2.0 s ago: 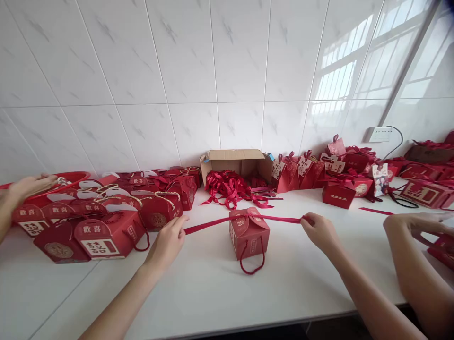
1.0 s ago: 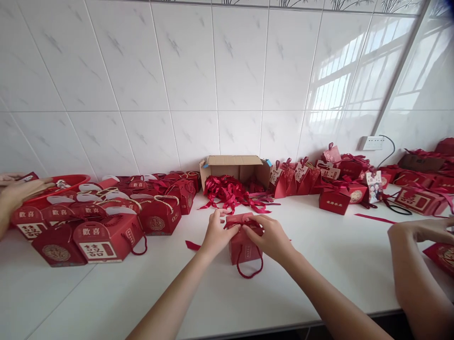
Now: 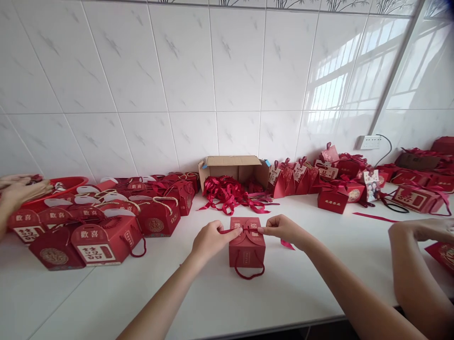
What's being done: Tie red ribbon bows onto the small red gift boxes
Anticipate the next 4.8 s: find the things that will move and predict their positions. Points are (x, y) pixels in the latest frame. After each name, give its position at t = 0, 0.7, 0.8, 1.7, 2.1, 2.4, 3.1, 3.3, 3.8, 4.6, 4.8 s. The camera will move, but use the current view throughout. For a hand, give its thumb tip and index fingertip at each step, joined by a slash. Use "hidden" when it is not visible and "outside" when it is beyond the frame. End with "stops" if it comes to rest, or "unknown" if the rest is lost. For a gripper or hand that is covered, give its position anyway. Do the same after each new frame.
red gift box with cord handle: (247, 245) (247, 245) (247, 247) (246, 252) (244, 251) (245, 254) (244, 255) (244, 256) (243, 259) (246, 268) (246, 268)
red satin ribbon: (246, 230) (251, 219) (249, 219) (236, 223) (240, 216) (243, 220) (242, 224) (241, 225) (239, 224) (249, 236) (249, 240)
left hand: (239, 229)/(219, 236) (241, 214)/(237, 207) (242, 214)/(237, 207) (234, 219)/(221, 231) (252, 191)/(256, 197) (243, 222)/(242, 224) (238, 227)/(239, 226) (241, 226)/(238, 226) (241, 226)/(236, 219) (243, 233)/(245, 236) (241, 236)/(244, 239)
right hand: (258, 230)/(278, 233) (261, 219)/(257, 219) (254, 224)/(248, 220) (242, 224)/(239, 230) (241, 223)/(239, 236) (244, 223)/(244, 231) (246, 228)/(241, 229) (245, 227)/(241, 234) (241, 227)/(243, 239) (256, 230)/(255, 229) (259, 239)/(256, 236)

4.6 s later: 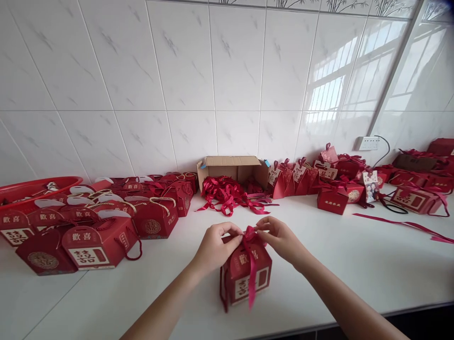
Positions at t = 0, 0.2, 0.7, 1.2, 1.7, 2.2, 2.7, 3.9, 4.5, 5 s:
red satin ribbon: (249, 237) (250, 241) (248, 244) (245, 247) (246, 251) (247, 250) (249, 252) (245, 246) stops
left hand: (243, 235)/(245, 238) (242, 238)/(245, 241) (239, 240)/(243, 243) (238, 238)/(245, 239) (231, 239)/(237, 245) (234, 248)/(238, 248) (243, 253)/(237, 256) (243, 254)/(244, 237) (252, 245)/(246, 243) (249, 239)/(242, 245)
right hand: (256, 232)/(256, 231) (259, 241)/(257, 238) (253, 238)/(248, 239) (258, 244)/(238, 241) (261, 248)/(238, 259) (261, 250)/(238, 260) (262, 254)/(240, 262) (256, 246)/(248, 239) (255, 236)/(256, 243) (258, 238)/(257, 243)

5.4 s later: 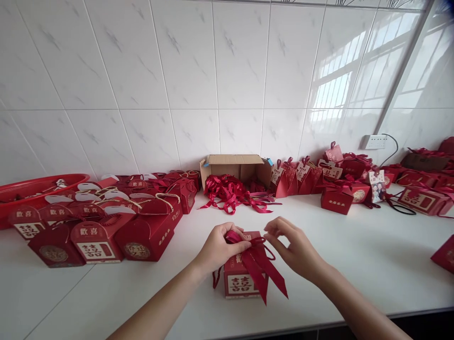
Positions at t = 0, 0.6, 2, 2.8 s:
right hand: (270, 236)/(271, 241) (259, 279)/(259, 287) (259, 231)/(256, 235) (257, 230)/(257, 234)

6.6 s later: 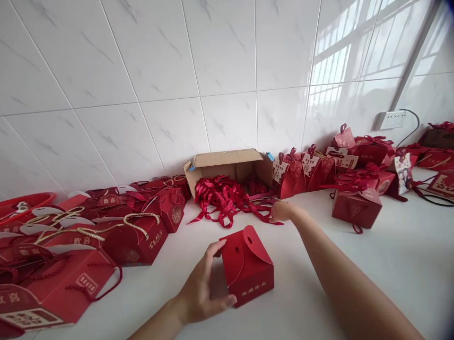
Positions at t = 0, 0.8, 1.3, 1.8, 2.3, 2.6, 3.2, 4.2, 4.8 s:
red gift box with gold lettering: (247, 267) (241, 265) (242, 269) (242, 270) (234, 270) (233, 273) (236, 259) (241, 259) (241, 259)
red satin ribbon: (267, 216) (316, 221) (293, 240) (291, 241) (268, 261) (268, 252) (273, 236) (262, 250) (241, 226)
left hand: (233, 298)/(224, 241) (221, 287)/(218, 235) (236, 245)/(240, 240) (245, 241)/(246, 240) (229, 229)/(230, 236) (217, 222)/(213, 224) (223, 225)/(219, 231) (224, 217)/(219, 229) (178, 195)/(170, 180)
right hand: (261, 205)/(263, 207) (321, 145)/(310, 165) (258, 220)/(265, 234) (254, 231)/(258, 243) (242, 230)/(231, 223) (234, 217)/(235, 224) (333, 144)/(330, 166) (225, 224)/(238, 234) (260, 220)/(263, 217)

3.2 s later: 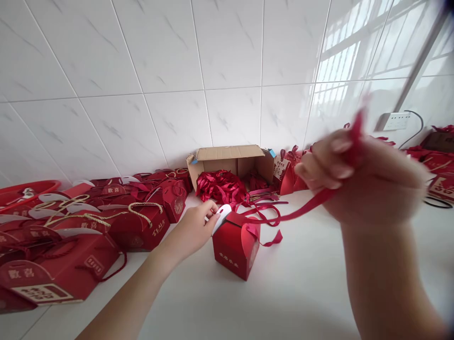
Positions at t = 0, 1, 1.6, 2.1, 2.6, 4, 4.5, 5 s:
red gift box with gold lettering: (236, 245) (240, 247) (240, 246) (241, 246) (240, 247) (243, 321) stops
red satin ribbon: (273, 220) (260, 239) (241, 217) (235, 218) (239, 218) (241, 255) (242, 253) (241, 259)
left hand: (224, 214)/(220, 220) (225, 207)/(220, 219) (182, 184)/(175, 169) (217, 224)/(214, 222) (214, 224)/(205, 224) (203, 274)/(197, 276) (214, 295)/(215, 269) (203, 280)/(195, 260)
right hand: (335, 136)/(330, 156) (226, 214)/(238, 224) (259, 211)/(262, 209) (261, 228)/(250, 210) (263, 206)/(277, 214) (283, 246)/(279, 246) (276, 289)/(259, 264) (279, 280)/(268, 258)

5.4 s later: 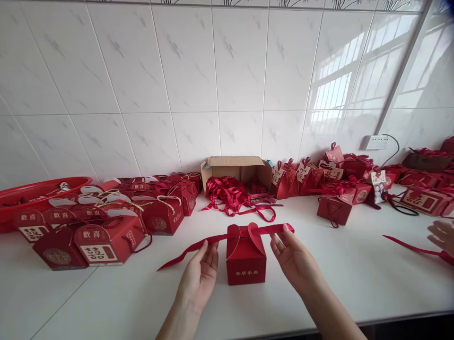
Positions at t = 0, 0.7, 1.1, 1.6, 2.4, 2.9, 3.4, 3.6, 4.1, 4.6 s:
red satin ribbon: (245, 232) (244, 230) (247, 227) (247, 226) (246, 226) (246, 225) (243, 195) (243, 192) (244, 191) (246, 238)
left hand: (210, 246)/(205, 242) (201, 217)/(195, 221) (223, 183)/(224, 179) (231, 159)/(235, 160) (229, 163)/(235, 166) (230, 166)/(236, 170) (247, 180)/(246, 188) (236, 182)/(240, 177) (229, 183)/(224, 163) (192, 247)/(195, 241)
right hand: (285, 227)/(284, 230) (293, 214)/(292, 213) (276, 175)/(273, 181) (268, 167)/(263, 177) (266, 160)/(260, 164) (268, 158)/(267, 162) (250, 180)/(240, 178) (251, 183)/(241, 184) (269, 192)/(260, 183) (302, 233)/(299, 230)

